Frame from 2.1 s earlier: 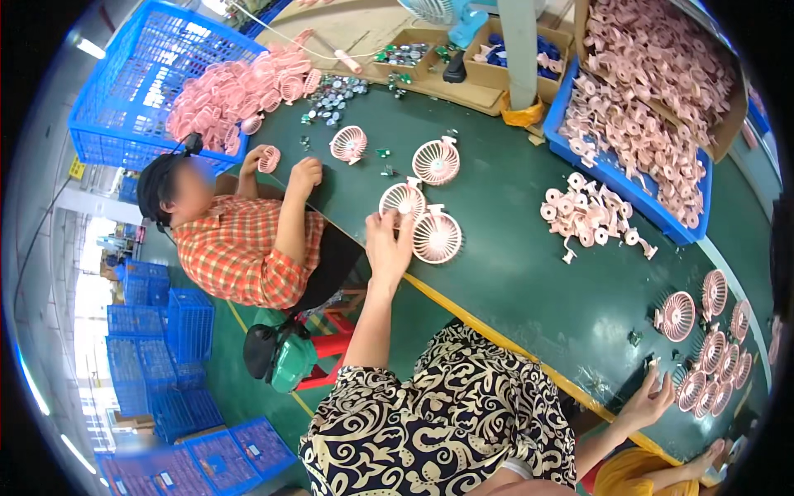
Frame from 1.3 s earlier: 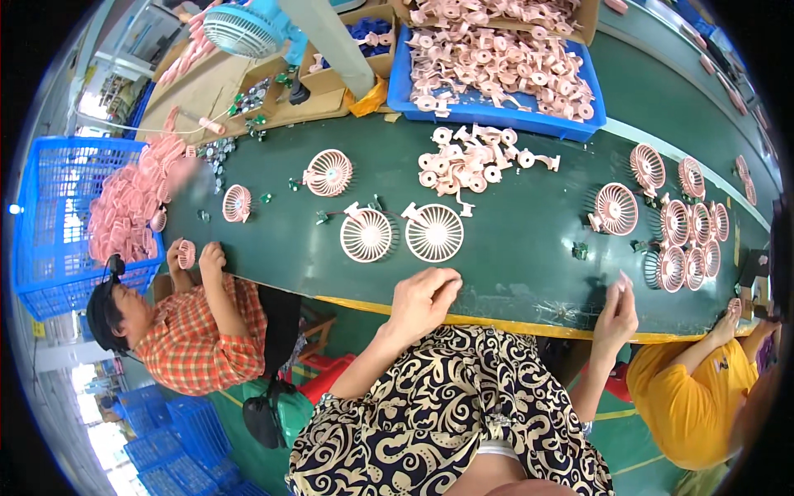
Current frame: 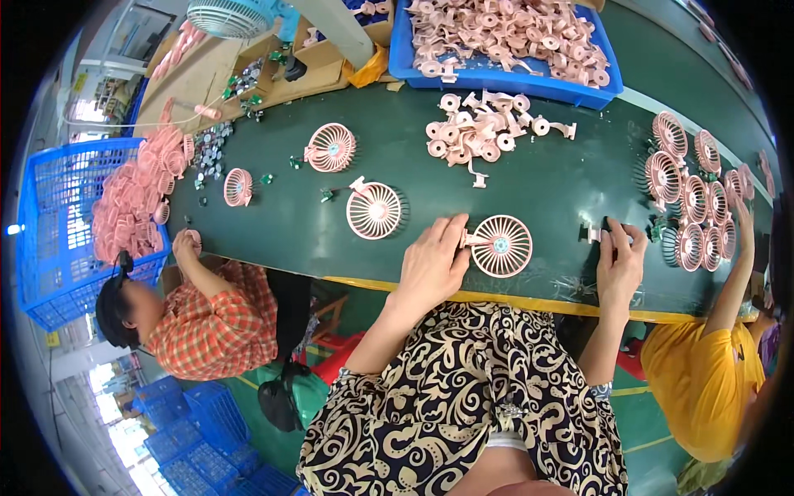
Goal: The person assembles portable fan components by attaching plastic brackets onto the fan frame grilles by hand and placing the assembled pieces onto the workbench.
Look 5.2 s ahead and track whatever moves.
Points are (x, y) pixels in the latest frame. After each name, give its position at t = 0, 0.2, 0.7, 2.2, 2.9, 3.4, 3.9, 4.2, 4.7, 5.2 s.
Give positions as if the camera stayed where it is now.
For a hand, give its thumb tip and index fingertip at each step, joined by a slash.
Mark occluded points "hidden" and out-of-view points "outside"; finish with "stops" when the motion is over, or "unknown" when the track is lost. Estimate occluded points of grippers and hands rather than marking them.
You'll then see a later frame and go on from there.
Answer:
pink round fan grille: (501, 246) (500, 247) (502, 247) (620, 214) (644, 212) stops
pink round fan grille: (373, 210) (373, 210) (373, 210) (378, 209) (455, 227) (458, 228) (489, 238) (492, 240) (490, 237) (511, 235)
small pink plastic bracket: (602, 236) (607, 242) (540, 239) hidden hidden hidden hidden hidden hidden hidden
small pink plastic bracket: hidden hidden hidden hidden (548, 177) (570, 230) (537, 229) (472, 241) hidden hidden
left hand: (467, 252)/(467, 216) (464, 245)/(461, 223) (461, 242)/(457, 234) (393, 233)/(383, 217) (413, 249)/(410, 217) (415, 237)/(410, 227) (438, 243)/(439, 237) (445, 242)/(445, 238) (467, 232)/(448, 217) (463, 219)/(449, 197)
right hand: (609, 234)/(613, 222) (612, 239)/(621, 226) (550, 250)/(559, 235) (601, 229)/(617, 214) (544, 187)/(549, 165) (575, 214)/(581, 198) (540, 236)/(550, 221) (484, 250)/(491, 234) (483, 244)/(490, 239) (505, 267)/(514, 234)

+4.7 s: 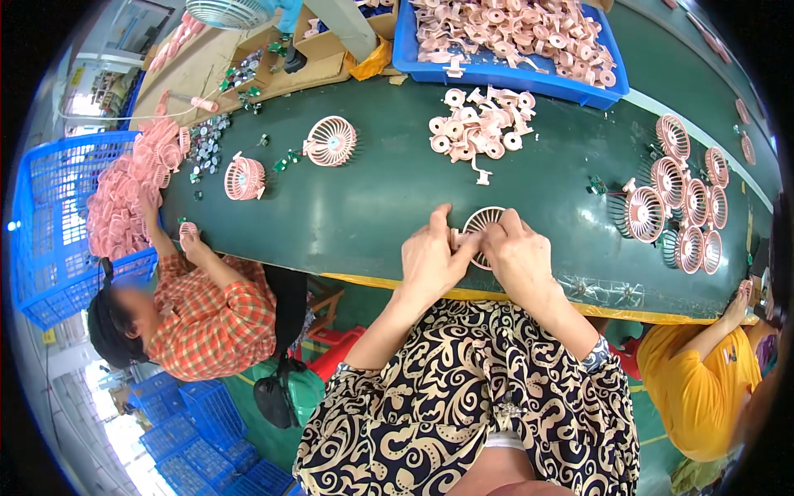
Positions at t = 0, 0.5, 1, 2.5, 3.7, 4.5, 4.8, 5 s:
pink round fan grille: (490, 236) (512, 234) (649, 210) stops
pink round fan grille: (331, 141) (331, 141) (343, 162) (452, 212) (487, 230) (480, 229) (489, 231) (488, 230)
small pink plastic bracket: hidden hidden hidden (588, 219) (469, 226) hidden hidden hidden
left hand: (469, 231)/(449, 214) (464, 217)/(450, 194) (384, 188)/(367, 157) (417, 224)/(409, 213) (437, 235)/(438, 233) (461, 226)/(431, 206) (466, 224)/(439, 192) (467, 218)/(452, 190)
right hand: (484, 243)/(491, 238) (505, 266)/(516, 233) (631, 202)/(647, 198) (592, 225)/(600, 208) (486, 233)/(492, 215) (483, 233)/(484, 229) (487, 236)/(488, 227) (481, 252)/(488, 221)

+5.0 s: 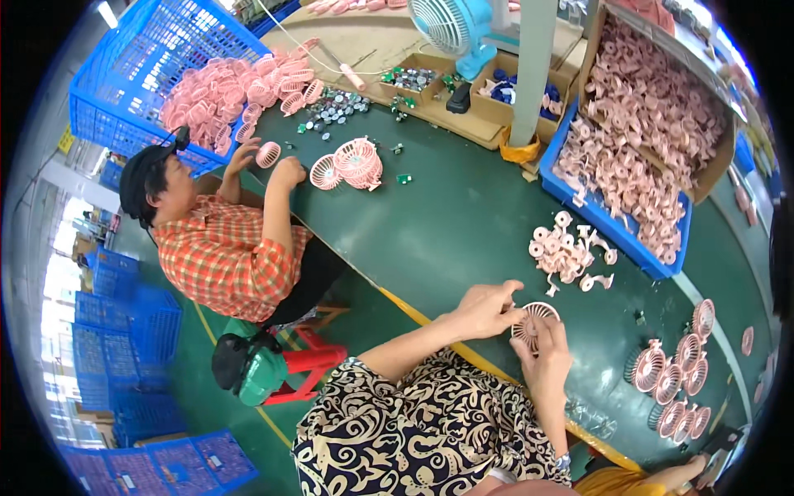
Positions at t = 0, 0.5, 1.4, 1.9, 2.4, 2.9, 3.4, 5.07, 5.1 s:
pink round fan grille: (536, 327) (627, 362) (636, 363) stops
pink round fan grille: hidden (359, 163) (359, 163) (420, 216) (438, 224) (451, 223) (477, 217) (480, 223) (479, 223)
left hand: (520, 310)/(520, 284) (346, 136)/(328, 141) (450, 233)/(439, 189) (460, 234)/(457, 203) (486, 249)/(477, 205) (491, 246)/(489, 206) (502, 247)/(502, 205) stops
right hand: (517, 342)/(536, 321) (613, 362)/(628, 362) (565, 283)/(571, 277) (558, 280)/(567, 260) (560, 281)/(568, 266) (567, 280)/(575, 268) (575, 284)/(583, 274) (578, 291)/(582, 282) (579, 291)/(582, 282)

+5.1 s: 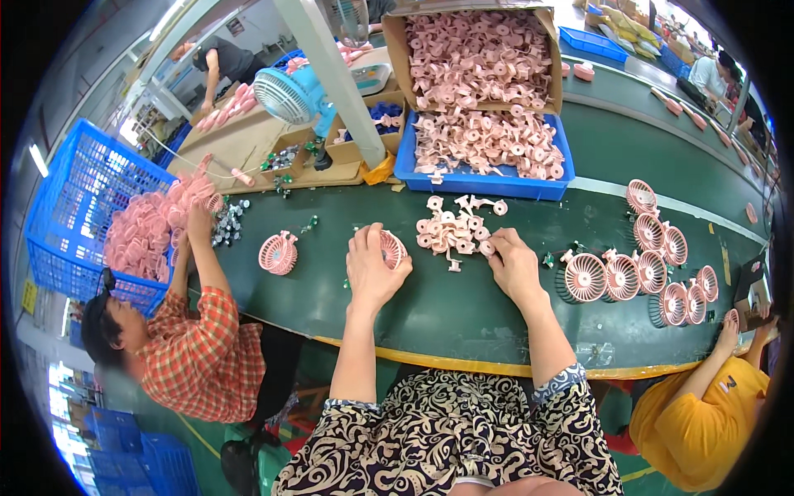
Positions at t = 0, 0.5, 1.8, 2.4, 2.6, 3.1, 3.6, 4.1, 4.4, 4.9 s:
pink round fan grille: (382, 250) (376, 260) (460, 310) (465, 317) (465, 319) (467, 321) (466, 318) (590, 263) stops
pink round fan grille: hidden (382, 263) (378, 266) (378, 266) (378, 266) (378, 266) (378, 266) (380, 265) (371, 271) (464, 315)
small pink plastic bracket: hidden (490, 270) (513, 278) (523, 298) (474, 312) (452, 325) hidden hidden hidden hidden
small pink plastic bracket: hidden hidden (470, 259) (470, 259) (470, 259) (470, 259) (470, 259) (470, 259) (470, 259) (480, 271)
left hand: (402, 259)/(378, 225) (392, 276)/(369, 233) (430, 315)/(428, 295) (429, 315)/(429, 312) (428, 317)/(428, 316) (433, 316)/(431, 315) (452, 315)/(442, 293) (399, 289)/(364, 250) (386, 290)/(346, 255) (461, 345)/(448, 289)
right hand: (491, 254)/(489, 245) (504, 261)/(484, 251) (505, 290)/(517, 284) (525, 311)/(535, 297) (486, 319)/(492, 305) (466, 328)/(467, 321) (460, 341)/(466, 318) (576, 283)/(591, 265) (504, 276)/(505, 254) (486, 281)/(487, 268)

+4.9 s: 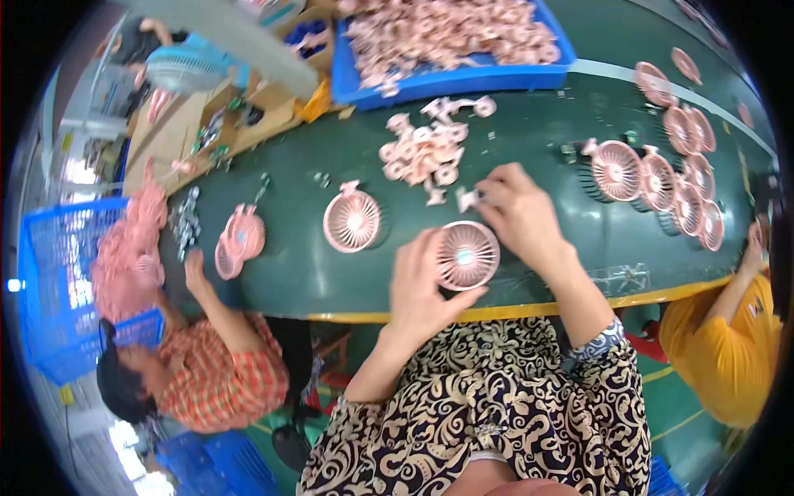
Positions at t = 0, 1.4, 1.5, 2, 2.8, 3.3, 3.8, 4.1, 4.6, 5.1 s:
pink round fan grille: (466, 255) (467, 283) (467, 282) (468, 282) (468, 282) (468, 282) (466, 283) (466, 282) (467, 282) (545, 256)
small pink plastic bracket: (475, 198) (456, 279) (453, 279) (451, 281) (451, 281) (450, 279) hidden hidden hidden hidden
left hand: (471, 289)/(439, 228) (424, 277)/(425, 273) (424, 278)/(425, 277) (422, 281)/(422, 283) (420, 285)/(418, 287) (427, 282)/(422, 283) (443, 276)/(429, 250) (440, 275)/(429, 248) (442, 273)/(429, 252) (391, 252)/(370, 230)
right hand: (484, 205)/(482, 189) (468, 289)/(474, 271) (468, 290)/(471, 273) (467, 291)/(469, 274) (471, 289)/(472, 278) (472, 289)/(471, 276) (473, 289)/(471, 279) (474, 287)/(471, 279) (471, 287)/(472, 278) (538, 284)/(549, 251)

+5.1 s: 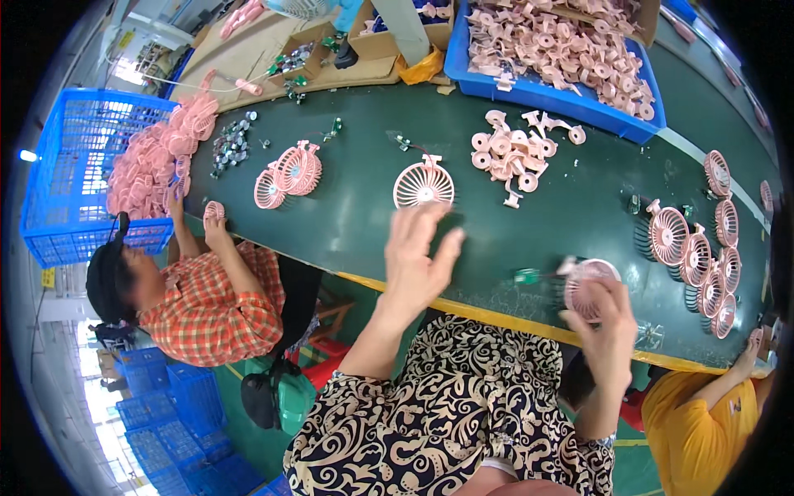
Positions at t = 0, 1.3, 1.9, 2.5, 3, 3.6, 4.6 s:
pink round fan grille: (592, 290) (686, 320) stops
pink round fan grille: (423, 190) (503, 240) (522, 266) (523, 269) (527, 268) (526, 263) (677, 219)
stack of pink fan grilles: (298, 170) (298, 170) (298, 170) (298, 170) (298, 170) (298, 170) (434, 188)
small pink plastic bracket: hidden (574, 214) (528, 262) (504, 264) hidden hidden hidden
left hand: (457, 235)/(446, 206) (462, 241)/(458, 219) (477, 258)/(478, 255) (482, 256)/(478, 257) (504, 257)/(484, 222) (503, 256)/(493, 225) (436, 225)/(414, 176)
right hand: (575, 314)/(594, 287) (584, 222)/(588, 206) (545, 277)/(556, 257) (519, 275)/(523, 263) (520, 273)/(525, 265) (513, 277)/(526, 256) (563, 160)/(571, 156)

